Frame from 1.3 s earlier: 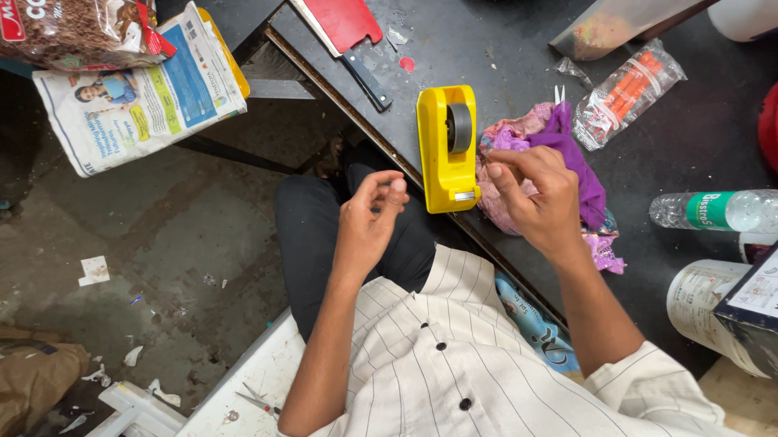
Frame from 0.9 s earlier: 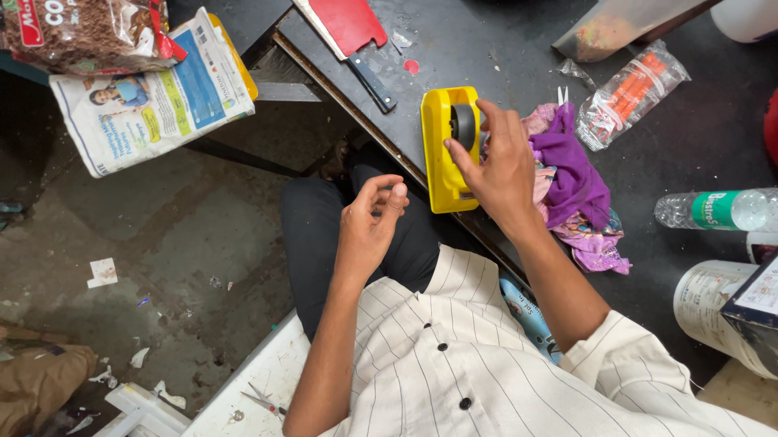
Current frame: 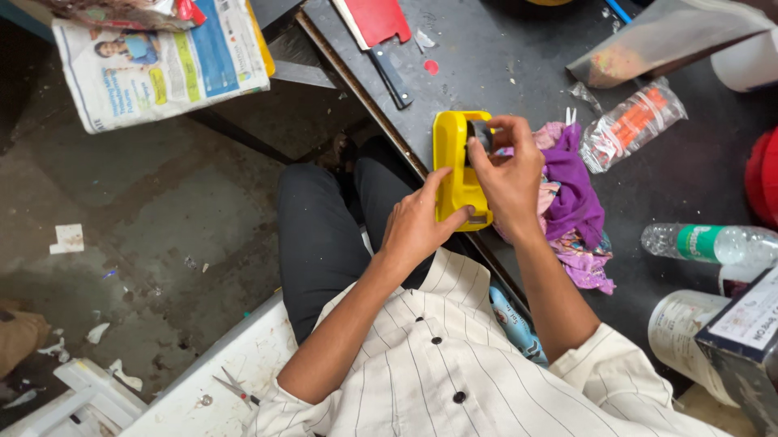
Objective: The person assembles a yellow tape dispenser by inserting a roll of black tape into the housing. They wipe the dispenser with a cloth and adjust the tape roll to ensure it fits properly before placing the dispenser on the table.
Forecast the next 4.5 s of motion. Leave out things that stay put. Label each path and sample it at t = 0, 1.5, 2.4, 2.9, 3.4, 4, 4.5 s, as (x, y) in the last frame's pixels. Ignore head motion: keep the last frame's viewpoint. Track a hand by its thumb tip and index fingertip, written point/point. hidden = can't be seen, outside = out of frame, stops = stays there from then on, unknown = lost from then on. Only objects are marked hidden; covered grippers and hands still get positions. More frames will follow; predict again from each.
yellow tape dispenser: (459, 171) (478, 156) stops
black tape spool: (479, 138) (427, 203) (453, 233) (459, 210) (579, 243) (601, 254) (583, 260)
left hand: (471, 211)/(447, 168) (408, 165)/(403, 191) (422, 183)/(433, 213) (434, 170)/(447, 190) (545, 217)/(541, 221) (570, 252)/(569, 224) (584, 238)/(577, 237)
right hand: (474, 140)/(491, 123) (456, 200)/(429, 175) (466, 245)/(433, 228) (484, 201)/(452, 195) (548, 261)/(587, 220) (641, 253)/(642, 228) (614, 236)/(616, 233)

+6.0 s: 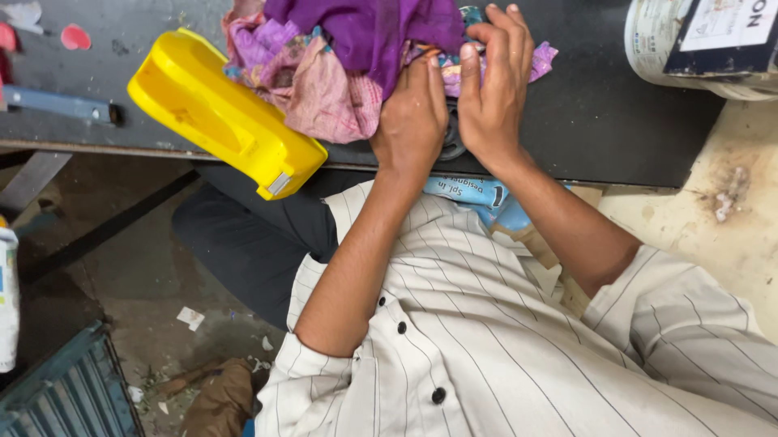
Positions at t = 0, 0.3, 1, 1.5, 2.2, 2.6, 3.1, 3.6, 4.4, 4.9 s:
black tape spool: (451, 131) (453, 128) (451, 122) (456, 131) (459, 131) (456, 114) (440, 127) (437, 93) (427, 95) (412, 90)
left hand: (435, 58)/(429, 57) (433, 63)/(430, 64) (427, 59)/(425, 66) (430, 58)/(429, 71) (430, 59)/(430, 69) (387, 43)/(434, 75) (317, 102)/(369, 114) (329, 92)/(375, 104) (320, 102)/(367, 105) (323, 109)/(363, 113)
right hand: (468, 44)/(475, 29) (462, 34)/(472, 24) (506, 6)/outside (473, 10)/outside (463, 10)/outside (447, 136)/(464, 75) (429, 150)/(439, 101) (432, 117)/(440, 54) (430, 109)/(443, 43) (418, 113)/(422, 48)

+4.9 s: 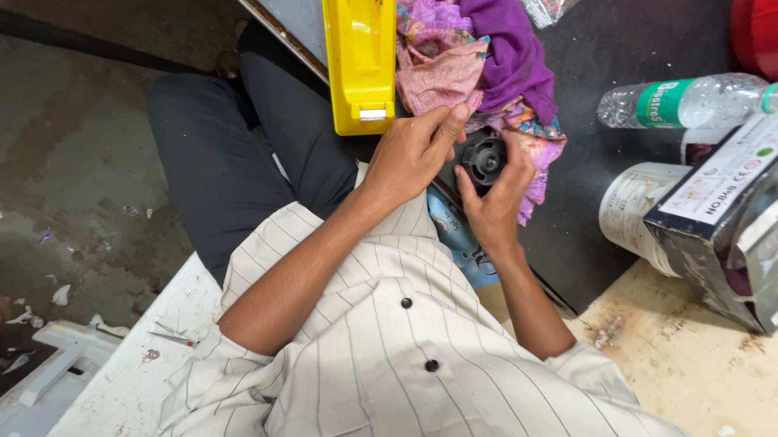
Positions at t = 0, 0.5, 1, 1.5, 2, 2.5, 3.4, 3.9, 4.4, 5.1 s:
black tape spool: (484, 159) (502, 158) (479, 163) (459, 174) (455, 175) (430, 147) (348, 11) (363, 13) (360, 14) (378, 13)
left hand: (462, 118)/(455, 144) (442, 133)/(437, 144) (439, 148)/(441, 140) (439, 145)/(457, 137) (445, 156)/(456, 139) (382, 125)/(399, 110) (282, 102)/(297, 92) (275, 94)/(290, 87) (275, 92)/(292, 85) (402, 136)/(337, 40)
right hand: (466, 175)/(521, 141) (557, 154)/(500, 131) (513, 178)/(491, 143) (452, 202)/(506, 162) (438, 205)/(510, 152) (396, 172)/(442, 108) (343, 52)/outside (375, 65)/outside (383, 99)/(391, 80) (385, 64)/(386, 9)

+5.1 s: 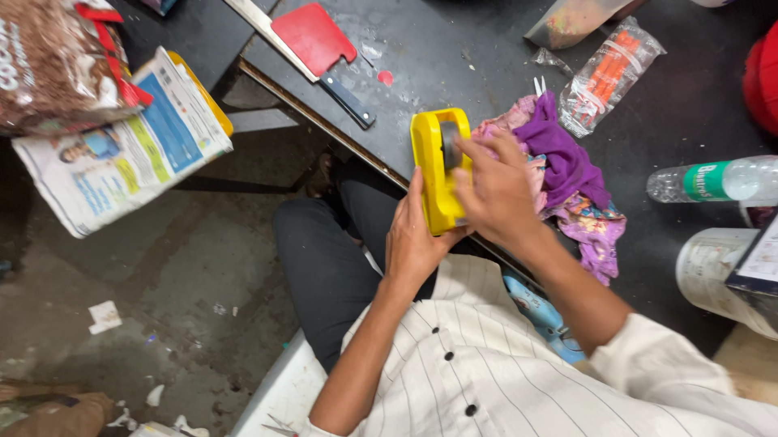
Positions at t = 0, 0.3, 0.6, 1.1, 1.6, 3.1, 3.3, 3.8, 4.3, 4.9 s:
yellow tape dispenser: (440, 171) (461, 171) (471, 167) (465, 165) (462, 166) (459, 164) (459, 165) (461, 164) (447, 165) (441, 167)
black tape spool: (450, 146) (466, 143) (480, 137) (476, 134) (472, 135) (470, 137) (471, 135) (463, 135) (455, 132) (445, 143)
left hand: (473, 227)/(416, 164) (485, 230)/(430, 167) (492, 228)/(442, 164) (490, 226)/(439, 165) (487, 227)/(440, 167) (486, 225)/(438, 167) (485, 226)/(438, 168) (479, 224)/(438, 163) (475, 223)/(426, 164) (467, 225)/(419, 167)
right hand: (458, 178)/(456, 143) (503, 170)/(507, 155) (485, 164)/(508, 127) (472, 153)/(501, 119) (464, 157)/(493, 126) (462, 159)/(485, 139) (467, 154)/(489, 129) (464, 193)/(484, 181) (443, 184)/(462, 139) (429, 191)/(451, 137)

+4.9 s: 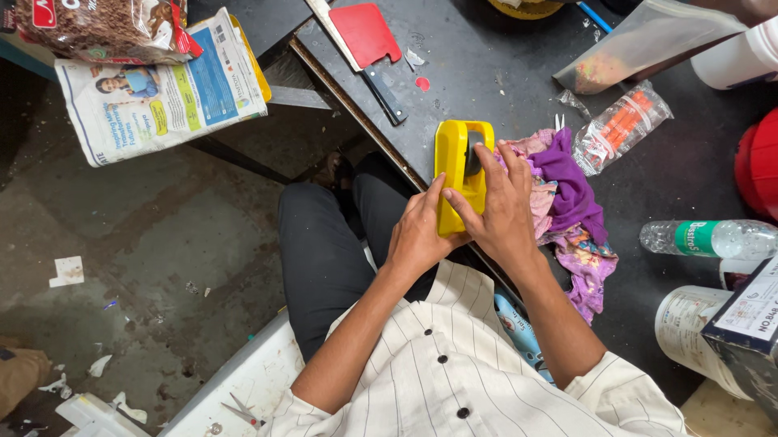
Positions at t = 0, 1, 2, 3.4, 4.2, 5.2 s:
right hand: (448, 195)/(482, 147) (457, 206)/(481, 166) (454, 151)/(472, 110) (442, 170)/(466, 122) (466, 192)/(478, 146) (457, 162)/(476, 121)

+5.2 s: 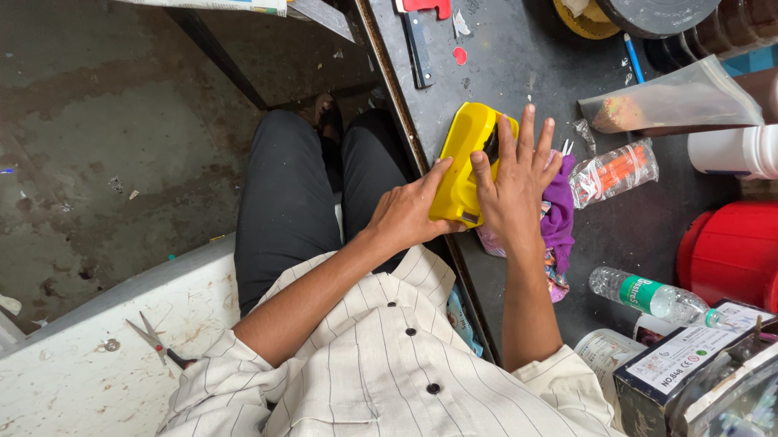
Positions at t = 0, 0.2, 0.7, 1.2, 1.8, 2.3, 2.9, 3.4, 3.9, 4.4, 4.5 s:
yellow tape dispenser: (469, 165) (471, 165) (466, 166) (466, 167) (470, 165) (475, 164) (520, 183) (664, 246) outside outside outside
black tape spool: (491, 143) (495, 142) (490, 147) (492, 145) (491, 146) (499, 146) (534, 160) (644, 250) outside outside outside
left hand: (462, 232)/(444, 155) (462, 233)/(445, 155) (461, 232)/(443, 155) (461, 233)/(445, 156) (461, 232)/(442, 155) (462, 229)/(446, 156) (459, 236)/(459, 168) (464, 233)/(463, 190) (466, 234)/(466, 193) (445, 225)/(444, 188) (448, 226)/(449, 188)
right hand: (474, 151)/(504, 119) (484, 157)/(516, 127) (481, 166)/(519, 121) (476, 162)/(516, 123) (481, 164)/(529, 121) (472, 171)/(520, 132) (493, 222)/(544, 201) (695, 294)/(729, 291) outside outside outside

